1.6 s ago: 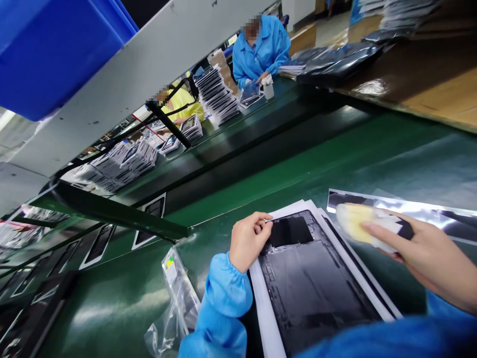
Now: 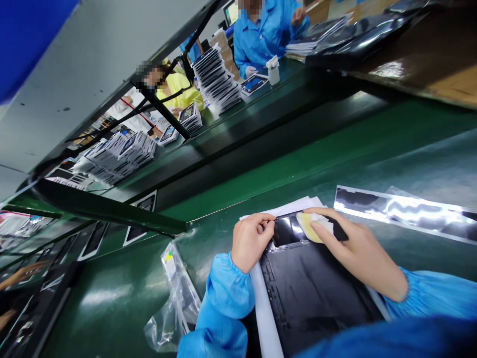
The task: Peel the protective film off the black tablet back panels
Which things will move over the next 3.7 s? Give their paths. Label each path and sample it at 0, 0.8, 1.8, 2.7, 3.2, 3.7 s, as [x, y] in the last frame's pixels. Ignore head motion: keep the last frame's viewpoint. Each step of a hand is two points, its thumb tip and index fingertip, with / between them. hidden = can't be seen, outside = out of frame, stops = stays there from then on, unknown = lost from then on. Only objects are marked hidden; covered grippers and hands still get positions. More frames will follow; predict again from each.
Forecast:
yellow and white padded scraper: [318, 227] [315, 227] [291, 230] [362, 222] [350, 235] [362, 238]
black tablet back panel on white sheet: [315, 283] [315, 283] [315, 283] [315, 283] [315, 283] [308, 270]
left hand: [269, 223]/[276, 220] [272, 227]/[274, 220] [259, 243]/[274, 229] [275, 243]/[292, 232] [292, 213]/[288, 200] [288, 207]/[288, 214]
right hand: [315, 227]/[306, 215] [313, 229]/[303, 215] [285, 229]/[279, 220] [359, 218]/[345, 206] [348, 222]/[331, 216] [370, 223]/[337, 205]

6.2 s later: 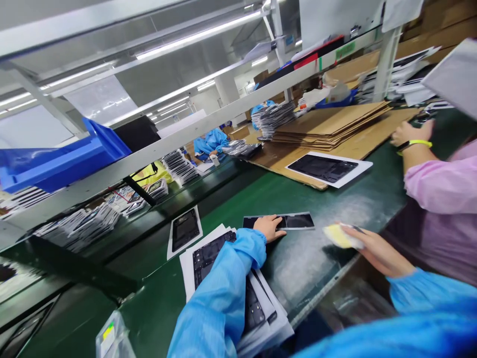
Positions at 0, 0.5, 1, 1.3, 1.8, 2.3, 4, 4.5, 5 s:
yellow and white padded scraper: [343, 236] [330, 227] [319, 220] [325, 224] [312, 230] [292, 221] hidden [224, 233] [224, 234]
long glossy liner strip with black films: [282, 222] [283, 222] [274, 222] [269, 221] [273, 219] [272, 217] [258, 223] stops
small black film patch: hidden hidden hidden hidden [294, 222] [281, 215] [210, 246] [204, 240] [204, 240]
left hand: [287, 234]/[285, 222] [284, 231]/[285, 232] unknown

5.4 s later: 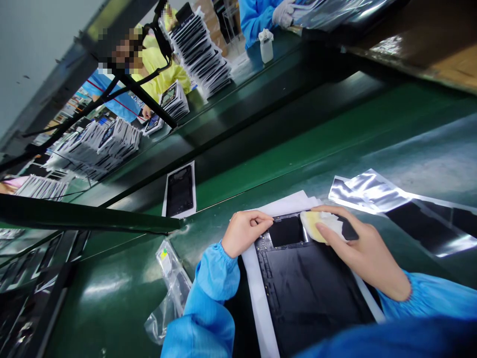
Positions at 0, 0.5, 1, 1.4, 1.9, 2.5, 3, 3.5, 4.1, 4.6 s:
yellow and white padded scraper: [326, 227] [325, 227] [323, 233] [321, 234] [320, 233] [294, 230] [326, 231] [335, 231] [344, 231] [324, 214]
left hand: [272, 222]/[274, 222] [270, 222]/[273, 222] [271, 223]/[273, 220] [270, 225]/[274, 221] [269, 228]/[269, 221] [262, 244]/[280, 232] [264, 244]/[280, 234] [272, 241]/[287, 233] [309, 248]/[313, 228] [288, 214]/[283, 215]
right hand: [321, 227]/[314, 213] [320, 227]/[313, 212] [319, 232]/[311, 221] [317, 232]/[310, 220] [316, 232]/[309, 221] [293, 230]/[287, 218] [318, 236]/[312, 219] unknown

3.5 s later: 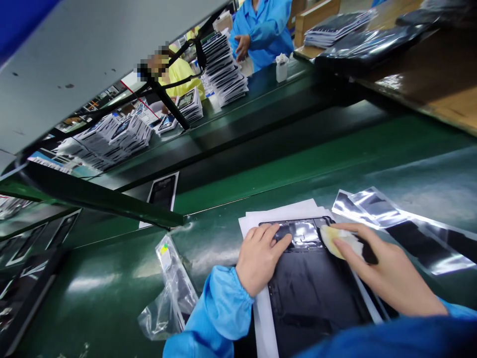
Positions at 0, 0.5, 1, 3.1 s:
yellow and white padded scraper: [341, 236] [349, 238] [331, 220] [464, 289]
left hand: [279, 243]/[293, 236] [314, 252]/[319, 234] [295, 218]/[290, 220] [275, 174]/[280, 168]

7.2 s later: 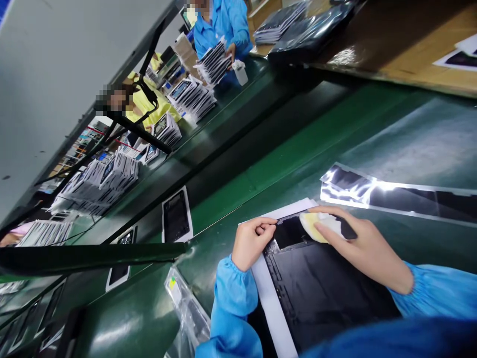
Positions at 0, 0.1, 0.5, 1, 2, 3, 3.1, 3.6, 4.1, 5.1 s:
yellow and white padded scraper: hidden [324, 227] [322, 227] [322, 228] [317, 230] [295, 231] [318, 223] [360, 219] [351, 230] [437, 229]
black tablet back panel on white sheet: [322, 283] [322, 283] [322, 283] [322, 283] [322, 283] [322, 283] [322, 283] [322, 283] [315, 284] [234, 222]
left hand: [271, 227]/[278, 222] [271, 227]/[278, 222] [272, 228]/[277, 223] [272, 228]/[278, 223] [277, 229]/[279, 224] [267, 250]/[287, 241] [267, 248]/[288, 240] [286, 228]/[286, 219] [281, 214]/[285, 218] unknown

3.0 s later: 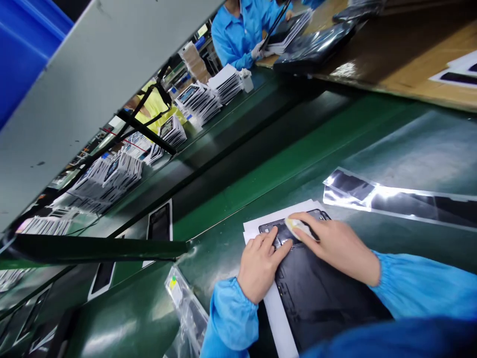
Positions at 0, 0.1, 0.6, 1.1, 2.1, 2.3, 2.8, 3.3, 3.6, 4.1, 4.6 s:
yellow and white padded scraper: [300, 230] [323, 222] [364, 218] [355, 228] [436, 229] [403, 221] [375, 220] [457, 248] [411, 271] [375, 259] [382, 225]
black tablet back panel on white sheet: [322, 283] [322, 283] [322, 283] [320, 280] [246, 215] [225, 198] stops
small black film patch: [350, 185] [350, 185] [350, 185] [350, 185] [350, 185] [350, 185] [362, 185] [341, 178] [345, 208] [327, 237] [300, 227]
left hand: [271, 248]/[291, 240] [272, 247]/[292, 239] [291, 227]/[290, 219] [286, 213]/[289, 217] unknown
right hand: [299, 228]/[292, 218] [312, 225]/[304, 215] [363, 216]/[349, 204] [355, 219]/[336, 198] [448, 225]/[425, 203] [411, 220]/[382, 210] [373, 213]/[354, 207] [454, 243]/[412, 219] [415, 255]/[381, 240] [372, 248]/[347, 235] [384, 216]/[358, 206]

